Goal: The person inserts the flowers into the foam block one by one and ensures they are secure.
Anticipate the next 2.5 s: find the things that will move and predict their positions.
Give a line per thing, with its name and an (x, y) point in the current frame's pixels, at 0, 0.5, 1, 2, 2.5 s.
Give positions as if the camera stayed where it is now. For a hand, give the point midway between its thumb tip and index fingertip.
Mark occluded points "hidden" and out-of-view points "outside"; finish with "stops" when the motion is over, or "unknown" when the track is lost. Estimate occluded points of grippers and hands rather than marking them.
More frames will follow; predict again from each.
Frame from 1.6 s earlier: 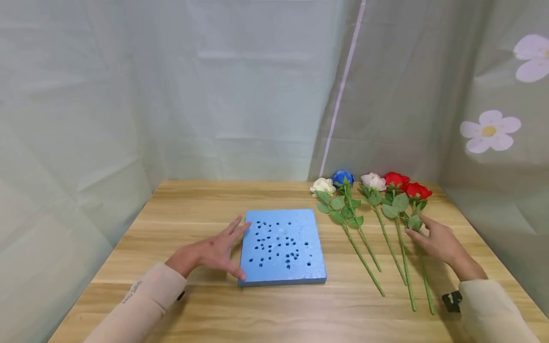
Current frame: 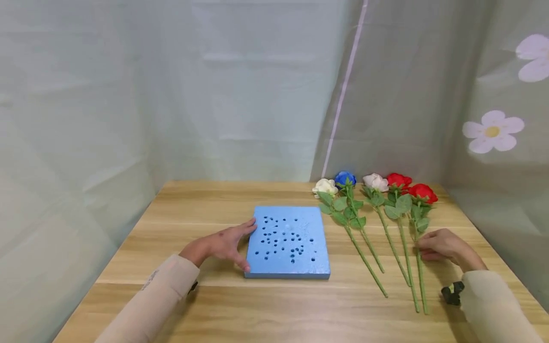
red rose: (419, 224) (419, 217) (414, 205) (396, 177) (384, 161)
right hand: (410, 247) (410, 237) (404, 226) (383, 203) (368, 189)

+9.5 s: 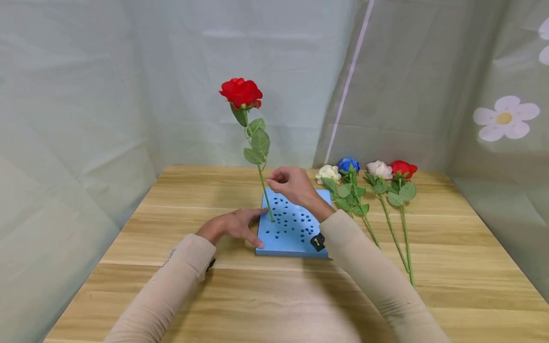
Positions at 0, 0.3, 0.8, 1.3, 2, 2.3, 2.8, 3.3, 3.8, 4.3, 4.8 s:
right hand: (259, 182) (265, 180) (290, 181) (319, 182) (343, 188) (349, 189) (359, 196) (361, 203) (356, 205) (351, 209) (349, 211)

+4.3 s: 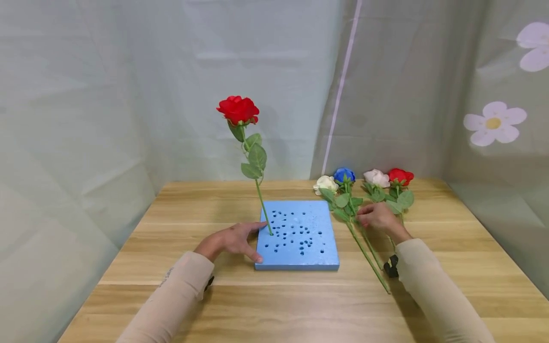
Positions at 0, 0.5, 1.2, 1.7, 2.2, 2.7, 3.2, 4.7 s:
blue rose: (354, 210) (354, 209) (352, 199) (354, 187) (349, 174) (339, 165) (329, 157) (293, 161)
right hand: (349, 218) (347, 220) (345, 209) (347, 199) (340, 188) (330, 182) (319, 176) (283, 182)

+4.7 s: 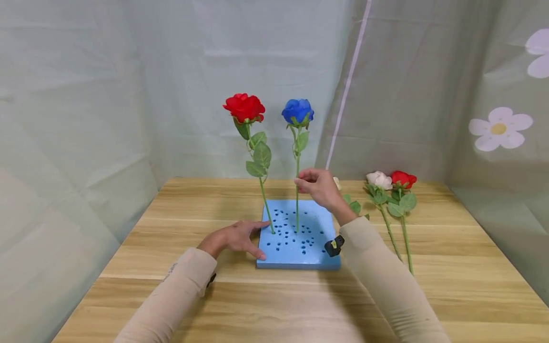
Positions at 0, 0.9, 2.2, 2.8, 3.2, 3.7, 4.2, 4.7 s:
blue rose: (298, 160) (284, 163) (280, 169) (280, 171) stops
right hand: (287, 181) (273, 184) (268, 194) (268, 198) (267, 201) (268, 204) (265, 203) (269, 195)

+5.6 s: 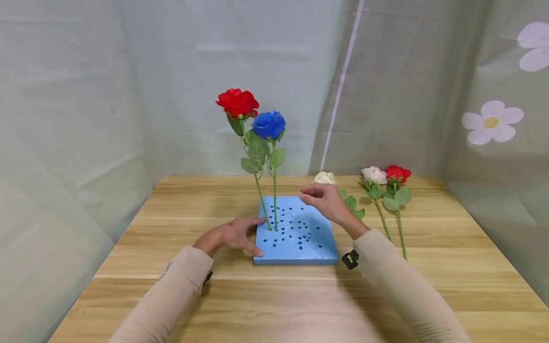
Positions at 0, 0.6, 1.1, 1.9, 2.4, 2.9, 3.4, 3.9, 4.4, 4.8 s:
cream white rose: (349, 208) (349, 208) (349, 208) (349, 208) (349, 208) (349, 208) (349, 208) (349, 208) (348, 222) (348, 220)
right hand: (291, 195) (305, 197) (315, 201) (331, 206) (334, 210) (337, 215) (338, 218) (339, 222) (337, 226) (336, 225)

